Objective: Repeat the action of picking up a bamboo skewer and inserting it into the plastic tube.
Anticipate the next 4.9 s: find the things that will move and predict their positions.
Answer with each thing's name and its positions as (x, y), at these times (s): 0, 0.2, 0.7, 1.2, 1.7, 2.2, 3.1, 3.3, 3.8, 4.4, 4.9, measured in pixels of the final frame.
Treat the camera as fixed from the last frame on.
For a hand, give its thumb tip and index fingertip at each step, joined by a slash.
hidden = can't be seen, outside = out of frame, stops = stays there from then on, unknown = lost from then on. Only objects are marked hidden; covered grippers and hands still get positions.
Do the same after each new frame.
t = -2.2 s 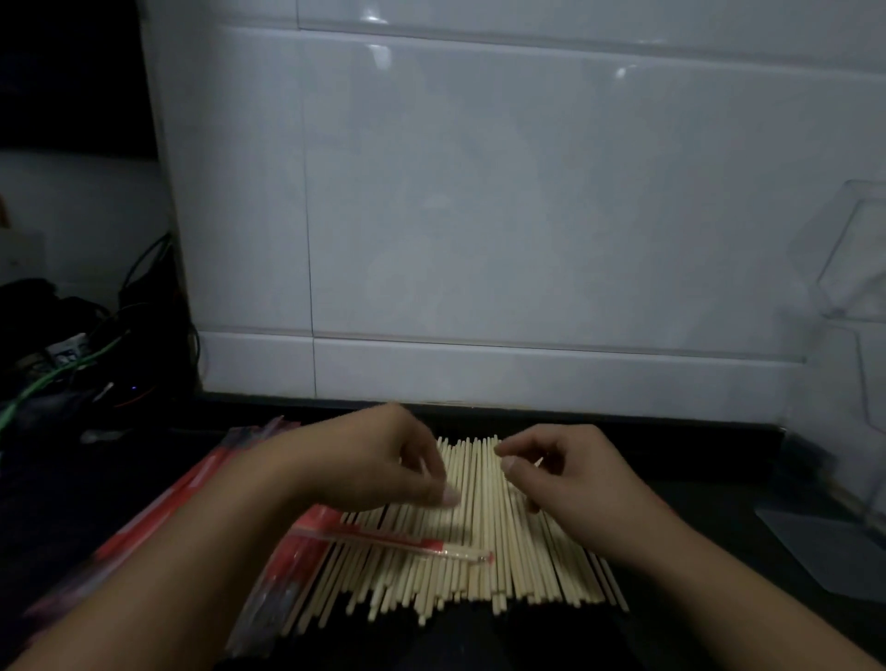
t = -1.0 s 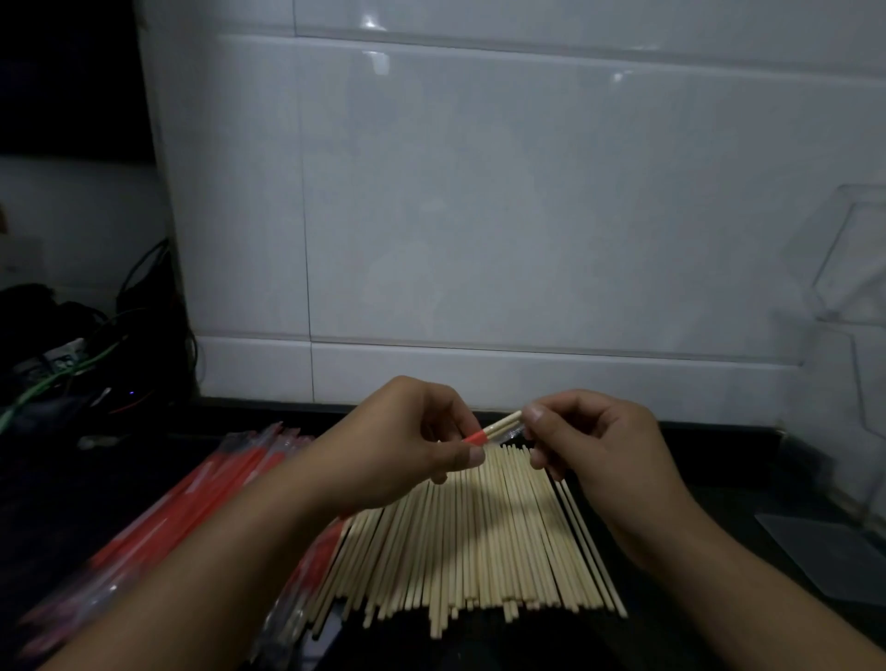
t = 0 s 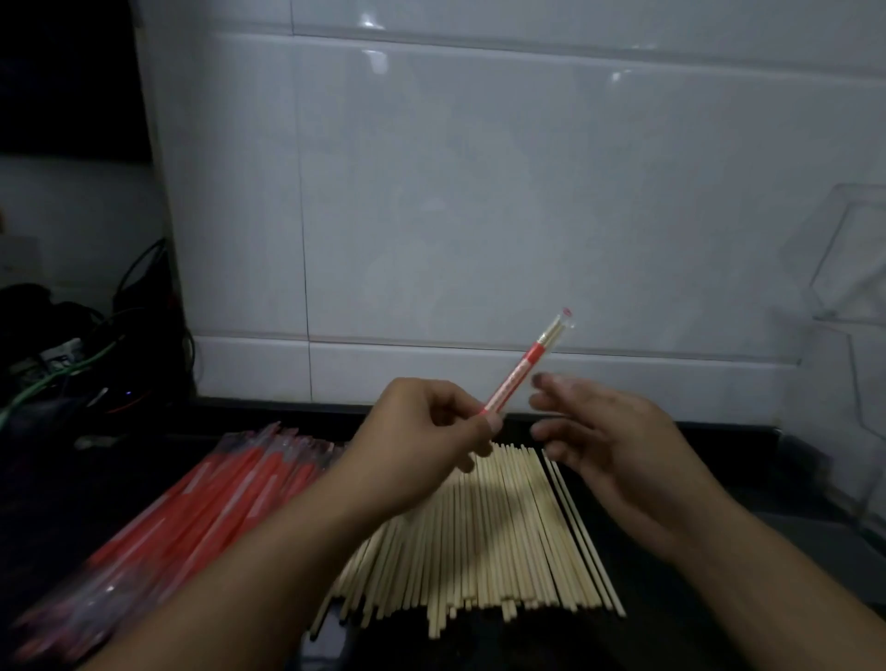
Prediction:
red plastic sleeve with bamboo skewers: (496, 403) (519, 443) (653, 516) (665, 535) (675, 536) (669, 537) (653, 539) stops
red and clear plastic sleeve: hidden hidden hidden hidden (326, 483) (390, 457) (391, 464) (395, 463) (396, 467) (399, 473) (400, 474)
bamboo skewer: (583, 528) (583, 528) (583, 528) (583, 528) (583, 528) (580, 529) (575, 427) (596, 373) (626, 367) (617, 374) (617, 374)
left hand: (496, 415)/(495, 423) (540, 441)/(529, 459) (387, 449)/(365, 459) (365, 447)/(344, 447) (392, 429)/(343, 467) (440, 406)/(443, 397) (454, 399)/(458, 411) (459, 402)/(461, 416) (462, 410)/(464, 425) (468, 419)/(467, 431) (467, 417)/(466, 431)
right hand: (556, 383)/(525, 388) (541, 402)/(518, 423) (632, 475)/(640, 495) (601, 475)/(635, 477) (608, 479)/(636, 478) (560, 506)/(561, 491) (586, 422)/(554, 411) (581, 377)/(574, 358) (648, 344)/(619, 360) (640, 350)/(610, 365) (635, 352)/(605, 366)

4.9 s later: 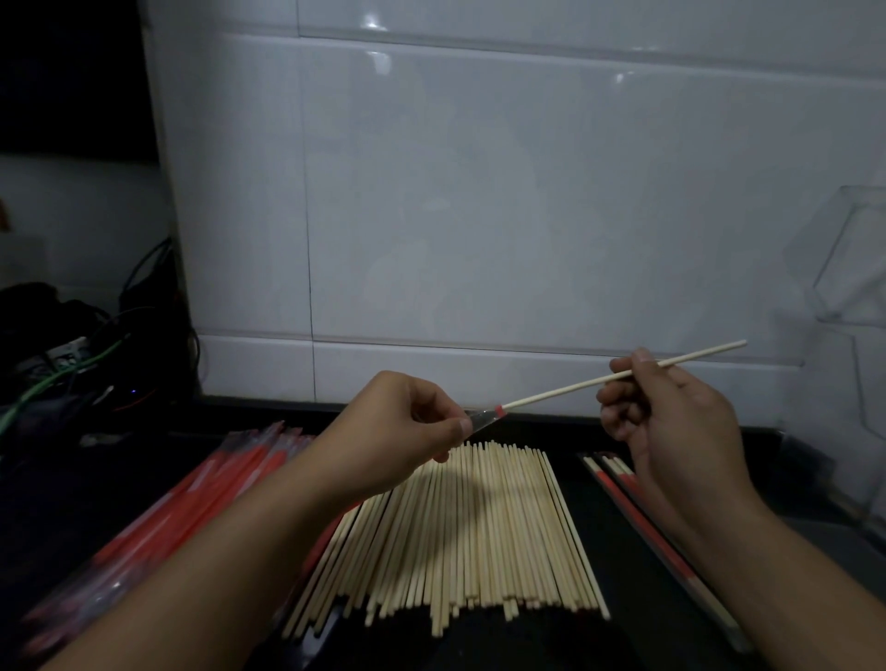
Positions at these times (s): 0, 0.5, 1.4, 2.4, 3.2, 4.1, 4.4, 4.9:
bamboo skewer: (623, 375) (613, 376) (609, 379) (485, 413) (480, 412) (480, 410) (489, 419) (490, 424)
bamboo skewer: hidden hidden (577, 529) (577, 529) (573, 531) (603, 367) (627, 359) (618, 367)
right hand: (638, 353)/(608, 367) (630, 353)/(601, 369) (628, 355)/(600, 368) (587, 392)/(582, 335) (549, 523)/(531, 471) (592, 384)/(583, 358) (661, 339)/(638, 347) (654, 345)/(629, 355)

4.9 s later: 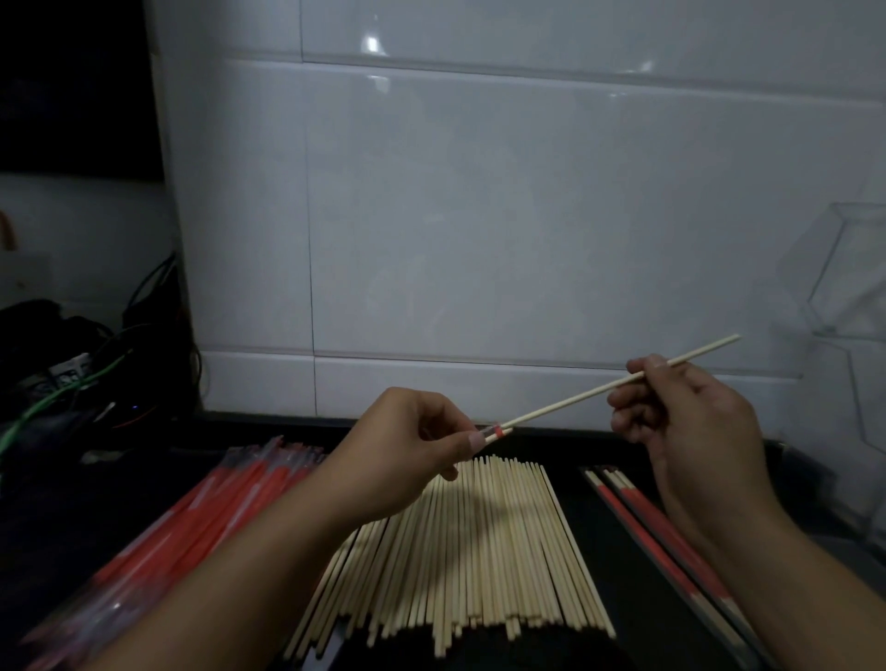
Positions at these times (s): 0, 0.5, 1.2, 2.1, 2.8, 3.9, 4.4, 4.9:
red and clear plastic sleeve: (407, 490) (410, 492) (407, 491) (457, 483) (464, 453) (473, 450) (506, 460) (673, 544)
bamboo skewer: (617, 383) (587, 395) (492, 430) hidden hidden hidden hidden hidden
left hand: (482, 434)/(481, 444) (486, 433)/(485, 445) (480, 429)/(478, 441) (503, 447)/(498, 455) (483, 452)/(483, 454) (479, 448)/(479, 449) (520, 454)/(515, 465) (376, 450)/(345, 458)
right hand: (652, 360)/(628, 370) (616, 373)/(591, 381) (521, 460)/(500, 395) (557, 419)/(540, 427) (567, 405)/(553, 410) (579, 403)/(567, 419) (535, 422)/(508, 438) (622, 495)/(626, 498)

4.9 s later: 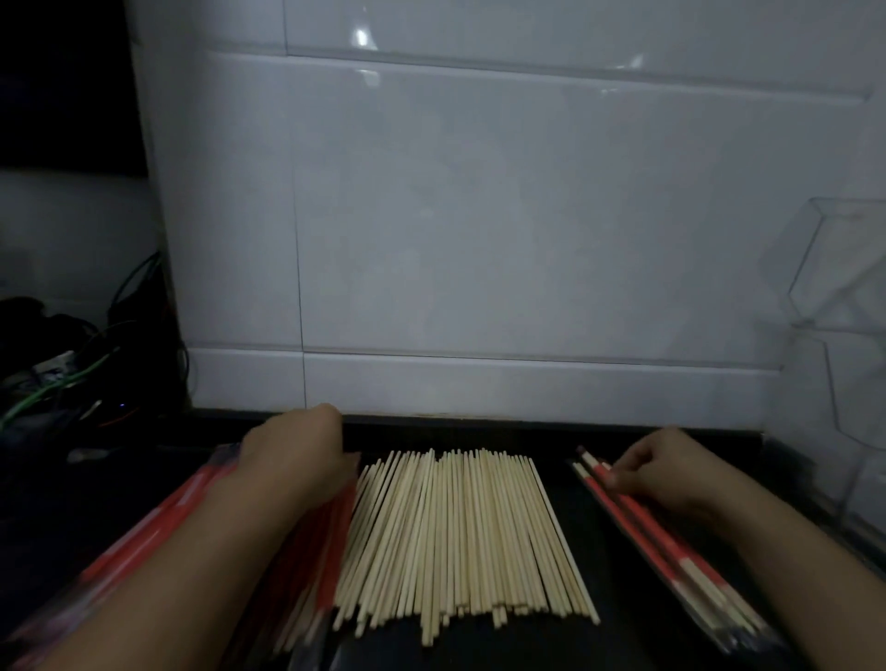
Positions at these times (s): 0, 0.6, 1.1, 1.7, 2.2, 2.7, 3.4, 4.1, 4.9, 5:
red and clear plastic sleeve: hidden (312, 527) (366, 428) (382, 461) (353, 417) (405, 481) (403, 485) (407, 486) (376, 388) (375, 381)
bamboo skewer: (563, 537) (561, 540) (563, 538) (577, 546) (555, 490) (628, 367) (623, 367) (555, 398) (385, 357) (377, 377)
left hand: (366, 444)/(335, 453) (368, 455)/(331, 471) (413, 366)/(420, 370) (437, 404)/(450, 385) (378, 325)/(388, 329) (481, 406)/(486, 418) (490, 411)/(491, 419) (488, 412)/(493, 419) (385, 294)/(397, 292) (370, 289)/(384, 288)
right hand: (609, 486)/(612, 489) (529, 518)/(535, 499) (549, 535)/(544, 509) (556, 552)/(548, 525) (546, 471)/(527, 476) (640, 341)/(602, 356) (629, 348)/(591, 367) (537, 399)/(510, 390) (537, 522)/(527, 467) (538, 536)/(519, 487)

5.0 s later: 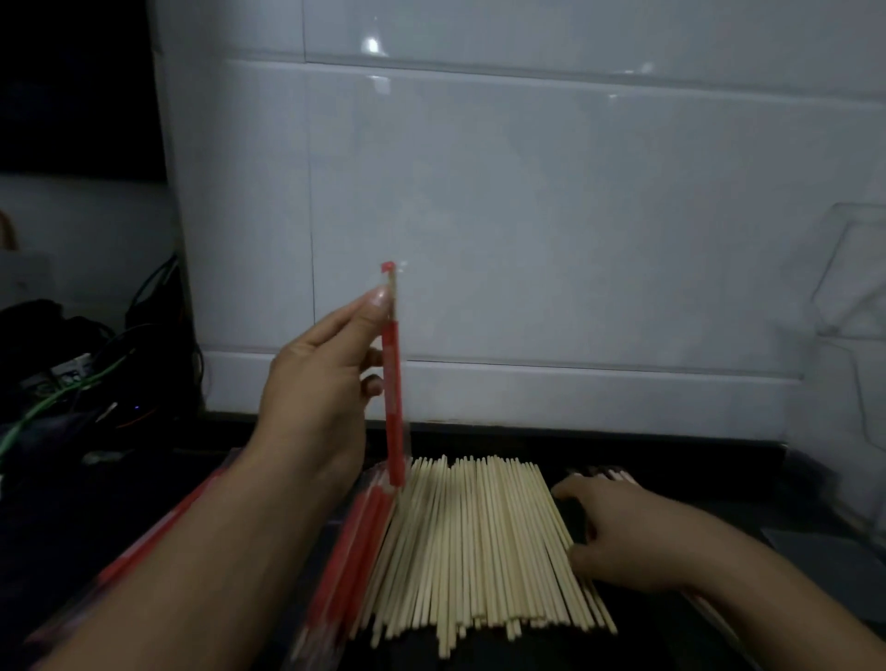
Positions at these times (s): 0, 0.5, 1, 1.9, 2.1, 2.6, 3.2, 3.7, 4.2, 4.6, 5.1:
red and clear plastic sleeve: (393, 387) (387, 390) (414, 424) (467, 475) (477, 475) (473, 480) (471, 482) (462, 474) (371, 409) (361, 466) (469, 459)
bamboo skewer: (395, 383) (390, 407) (407, 435) (518, 408) (521, 410) hidden hidden hidden hidden hidden hidden
bamboo skewer: (574, 546) (578, 551) (581, 552) (667, 353) (681, 353) (664, 359) (579, 394) (519, 409) hidden hidden hidden
left hand: (390, 295)/(402, 293) (393, 301)/(403, 300) (434, 335)/(443, 333) (510, 402)/(519, 408) (513, 405)/(523, 413) (520, 415)/(528, 420) (528, 420)/(534, 424) (514, 410)/(524, 418) (373, 280)/(378, 277) (387, 308)/(367, 273) (419, 329)/(413, 333)
right hand: (555, 547)/(534, 496) (559, 556)/(545, 522) (559, 563)/(563, 543) (712, 326)/(678, 334) (733, 325)/(696, 335) (710, 322)/(672, 339) (612, 370)/(573, 374) (558, 437)/(520, 380) (406, 504)/(396, 470) (396, 502)/(392, 529) (458, 455)/(433, 484)

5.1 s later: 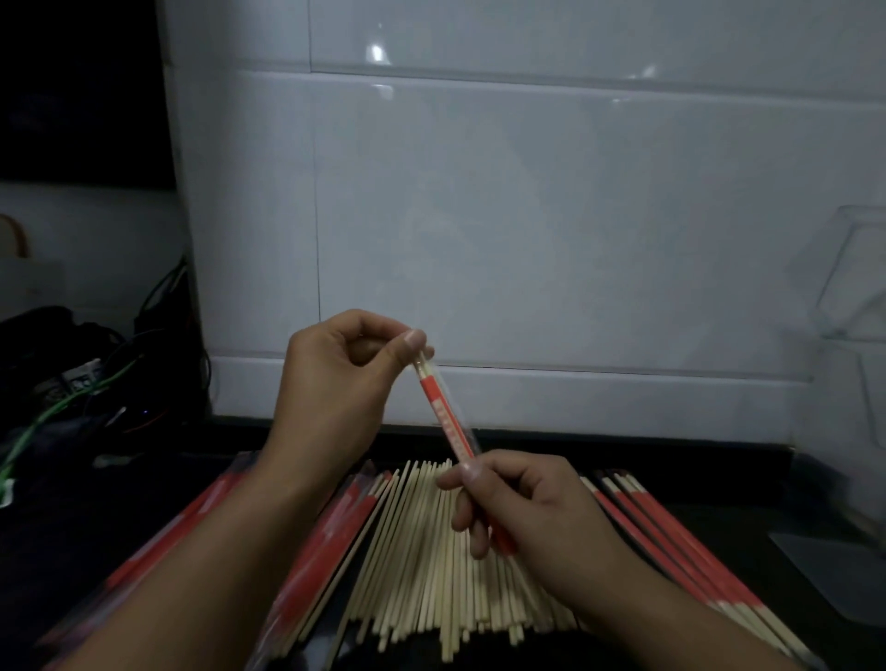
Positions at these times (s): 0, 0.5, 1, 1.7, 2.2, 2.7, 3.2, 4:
red and clear plastic sleeve: (471, 463) (458, 461) (463, 482) (664, 569) (674, 585) stops
red and clear plastic sleeve: hidden hidden hidden hidden (345, 472) (423, 448) (415, 437) (431, 460)
bamboo skewer: (585, 555) (585, 555) (585, 555) (585, 555) (582, 554) (603, 560) (606, 393) (662, 373)
left hand: (422, 334)/(417, 338) (417, 322)/(429, 332) (407, 333)/(413, 343) (391, 487)/(362, 476) (387, 444)/(365, 457) (476, 421)/(483, 427) (463, 406)/(478, 410) (476, 423)/(502, 440)
right hand: (462, 459)/(437, 487) (472, 454)/(442, 476) (465, 467)/(452, 481) (640, 533)/(651, 522) (566, 540)/(562, 524) (567, 562)/(561, 526) (598, 391)/(594, 381) (675, 353)/(644, 369)

